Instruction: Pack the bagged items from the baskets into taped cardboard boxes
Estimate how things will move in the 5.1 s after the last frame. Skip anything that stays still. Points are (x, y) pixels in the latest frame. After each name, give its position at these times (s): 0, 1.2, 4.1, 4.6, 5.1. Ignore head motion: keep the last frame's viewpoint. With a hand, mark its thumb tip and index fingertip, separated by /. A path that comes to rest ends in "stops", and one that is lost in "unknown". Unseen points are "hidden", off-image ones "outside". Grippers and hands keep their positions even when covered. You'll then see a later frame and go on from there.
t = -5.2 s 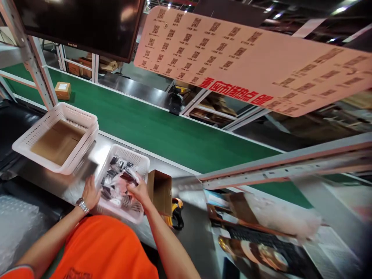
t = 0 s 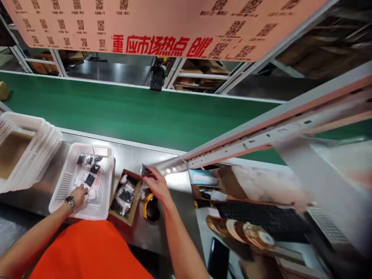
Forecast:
bunch of bagged black items: (85, 188) (125, 191) hidden hidden hidden
bunch of bagged black items: (91, 163) (90, 170) (119, 199) (123, 188) (116, 201)
left hand: (81, 196)/(86, 194) (86, 188)/(91, 174) (117, 211)/(123, 206) (128, 220)/(129, 206) (105, 225)/(112, 211)
right hand: (141, 175)/(140, 166) (131, 206)/(124, 186) unknown

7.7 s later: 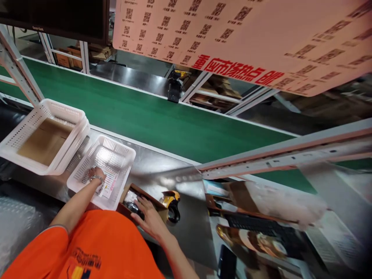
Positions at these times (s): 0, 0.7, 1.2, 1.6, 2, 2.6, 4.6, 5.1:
bunch of bagged black items: (134, 205) (135, 203) (141, 209) (141, 209) (141, 209) (141, 209) hidden hidden
red printed card: (106, 183) (116, 181) (126, 179) (156, 204) (145, 198) hidden hidden hidden
right hand: (132, 214)/(133, 200) (138, 213)/(137, 201) (138, 190)/(142, 172) (173, 218)/(159, 205) (150, 204)/(143, 198) (145, 219)/(141, 211) (139, 221)/(143, 205) (154, 213)/(156, 207)

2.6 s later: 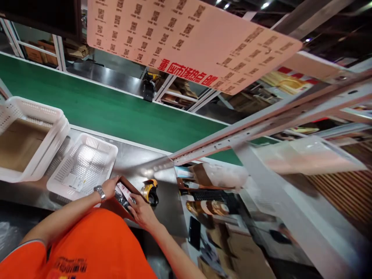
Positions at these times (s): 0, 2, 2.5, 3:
left hand: (118, 191)/(121, 178) (122, 191)/(117, 186) unknown
right hand: (129, 207)/(125, 201) (124, 211)/(127, 195) (137, 201)/(138, 195) (121, 208)/(126, 192)

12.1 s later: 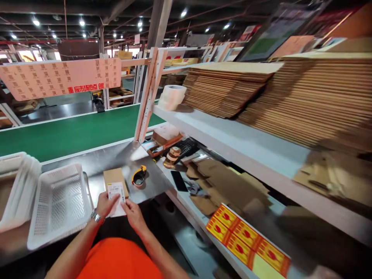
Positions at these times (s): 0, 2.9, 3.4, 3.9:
white shipping label: (116, 198) (152, 220) (115, 184) (117, 185)
left hand: (120, 194)/(118, 196) (154, 236)/(158, 240) (111, 210)/(115, 215) (94, 201)/(95, 205)
right hand: (121, 203)/(120, 209) (159, 235)/(156, 233) (119, 188)/(122, 191) (121, 188)/(125, 189)

